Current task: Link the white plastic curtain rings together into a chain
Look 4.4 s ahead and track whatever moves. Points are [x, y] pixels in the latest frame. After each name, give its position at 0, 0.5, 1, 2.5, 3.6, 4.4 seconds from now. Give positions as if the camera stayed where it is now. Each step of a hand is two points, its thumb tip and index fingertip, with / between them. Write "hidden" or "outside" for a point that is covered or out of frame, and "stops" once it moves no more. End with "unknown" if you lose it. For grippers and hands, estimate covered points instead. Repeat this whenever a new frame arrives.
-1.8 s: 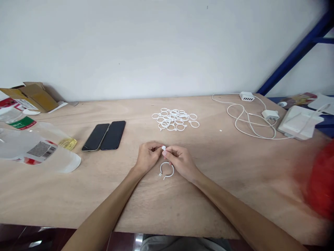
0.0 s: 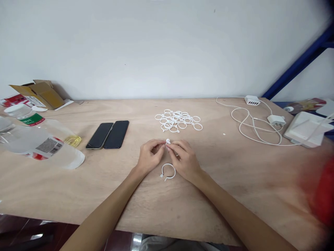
white plastic curtain ring: [168, 143] [165, 150] [162, 149] [173, 167] stops
right hand: [171, 149]/[164, 148] [164, 146]/[166, 156] [162, 154]/[162, 158] [172, 144]/[174, 148] [160, 152]/[164, 164] [184, 132]/[182, 133]

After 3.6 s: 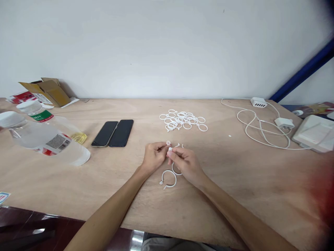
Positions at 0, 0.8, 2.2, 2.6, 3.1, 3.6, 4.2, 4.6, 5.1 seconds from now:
white plastic curtain ring: [187, 126] [189, 130] [176, 154] hidden hidden hidden hidden hidden hidden
white plastic curtain ring: [202, 128] [202, 128] [203, 128] [182, 137] [171, 148] [171, 146] hidden hidden hidden
white plastic curtain ring: hidden hidden hidden hidden hidden hidden [175, 127] [171, 142] [166, 146]
left hand: [168, 145]/[171, 150] [167, 146]/[175, 141] [169, 151]/[181, 147] [170, 143]/[171, 137] [169, 146]/[175, 144] [173, 146]/[175, 151] [165, 144]/[171, 138] [168, 142]/[172, 135] [166, 142]/[166, 152]
right hand: [167, 151]/[170, 163] [189, 133]/[187, 133] [201, 133]/[201, 127] [186, 137]/[184, 140] [171, 148]/[171, 155] [173, 150]/[172, 157] [174, 128]/[172, 128] [173, 145]/[171, 150] [167, 153]/[169, 161]

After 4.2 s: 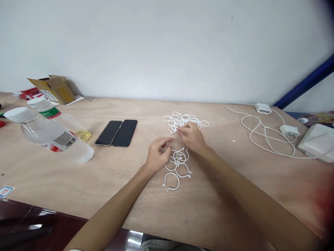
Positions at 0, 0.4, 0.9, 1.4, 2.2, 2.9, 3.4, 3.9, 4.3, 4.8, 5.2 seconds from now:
white plastic curtain ring: [178, 130] [175, 144] [170, 148] [175, 153] hidden hidden hidden hidden hidden hidden hidden
white plastic curtain ring: hidden [172, 135] [172, 135] [172, 135] [177, 146] [172, 146] [173, 146] [173, 146] hidden hidden hidden
white plastic curtain ring: hidden hidden hidden hidden hidden hidden hidden [184, 133] [175, 145] [175, 144] hidden
left hand: [169, 146]/[175, 140] [172, 144]/[176, 138] [170, 145]/[169, 154] [169, 150]/[180, 145] [176, 148]/[181, 146] [171, 143]/[170, 152] [173, 148]/[177, 144] [168, 143]/[172, 136] [171, 145]/[176, 144] [172, 145]/[177, 146] [168, 146]/[178, 141]
right hand: [178, 130]/[176, 131] [177, 147]/[175, 153] [172, 155]/[173, 163] [184, 136]/[181, 141] [181, 142]/[181, 143] [172, 152]/[173, 159] [184, 134]/[180, 133] [184, 136]/[182, 136] [176, 145]/[173, 150] [180, 145]/[176, 150] [186, 142]/[182, 140]

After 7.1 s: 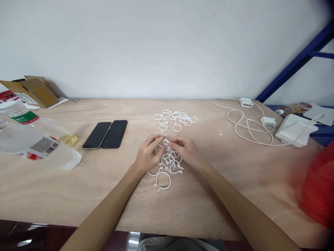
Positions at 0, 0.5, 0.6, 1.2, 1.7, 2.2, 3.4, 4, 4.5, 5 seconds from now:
white plastic curtain ring: [177, 128] [177, 128] [177, 128] [177, 128] [160, 143] [162, 144] hidden hidden hidden hidden
white plastic curtain ring: [163, 128] [163, 128] [163, 128] [163, 128] [163, 128] [163, 128] [163, 137] [161, 144] hidden hidden
white plastic curtain ring: [163, 121] [163, 121] [163, 121] [163, 121] [163, 121] [163, 121] [163, 121] [163, 121] [163, 121] [162, 134]
left hand: [163, 146]/[167, 137] [160, 144]/[163, 142] [159, 144]/[163, 142] [160, 146]/[169, 142] [159, 141]/[163, 141] [159, 145]/[162, 153] [159, 139]/[159, 133] [159, 142]/[161, 148] [157, 148]/[166, 142] [159, 141]/[160, 131]
right hand: [170, 142]/[169, 144] [163, 147]/[163, 153] [161, 149]/[162, 156] [176, 132]/[174, 129] [163, 147]/[163, 148] [162, 149]/[161, 155] [165, 136]/[163, 140] [160, 149]/[157, 153] [167, 124]/[167, 118] [163, 136]/[164, 139]

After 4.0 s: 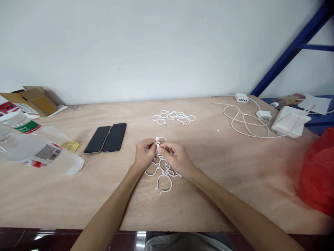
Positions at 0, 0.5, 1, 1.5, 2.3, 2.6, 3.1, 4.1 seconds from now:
white plastic curtain ring: [161, 122] [161, 122] [160, 135] [164, 147] [162, 147] hidden hidden hidden
white plastic curtain ring: hidden hidden hidden hidden [182, 121] [186, 122] [186, 126] [158, 148]
white plastic curtain ring: [192, 118] [192, 118] [192, 118] [192, 118] [192, 118] [192, 118] [191, 120] [189, 126]
left hand: [158, 142]/[160, 147] [157, 148]/[165, 142] [157, 141]/[158, 131] [160, 145]/[165, 143] [161, 145]/[164, 145] [157, 150]/[165, 140] [159, 150]/[167, 140] [158, 144]/[161, 144]
right hand: [158, 149]/[156, 152] [165, 124]/[165, 118] [161, 136]/[163, 138] [162, 140]/[161, 150] [166, 139]/[163, 145] [187, 126]/[185, 123] [185, 130]/[186, 134] [186, 132]/[182, 131]

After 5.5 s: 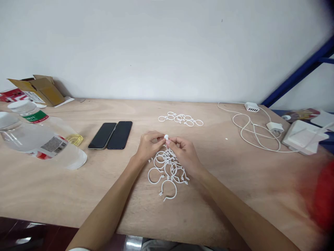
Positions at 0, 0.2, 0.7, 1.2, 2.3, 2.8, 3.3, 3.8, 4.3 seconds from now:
white plastic curtain ring: [166, 139] [167, 138] [158, 136] hidden hidden hidden hidden hidden hidden
white plastic curtain ring: [162, 119] [162, 119] [162, 119] [162, 119] [165, 140] hidden hidden hidden hidden
white plastic curtain ring: [190, 123] [190, 123] [190, 123] [190, 123] [190, 123] [188, 123] [186, 126] [163, 135] [163, 141]
left hand: [166, 138]/[167, 139] [164, 138]/[166, 139] [160, 136]/[161, 140] [167, 149]/[174, 138] [164, 139]/[167, 138] [167, 141]/[170, 138] [164, 138]/[168, 133] [163, 135]/[166, 131] [165, 138]/[166, 145]
right hand: [166, 140]/[165, 145] [165, 138]/[166, 145] [159, 143]/[156, 148] [163, 122]/[161, 118] [166, 141]/[164, 147] [186, 126]/[184, 124] [185, 128]/[184, 126] [164, 137]/[162, 138] [164, 146]/[163, 152]

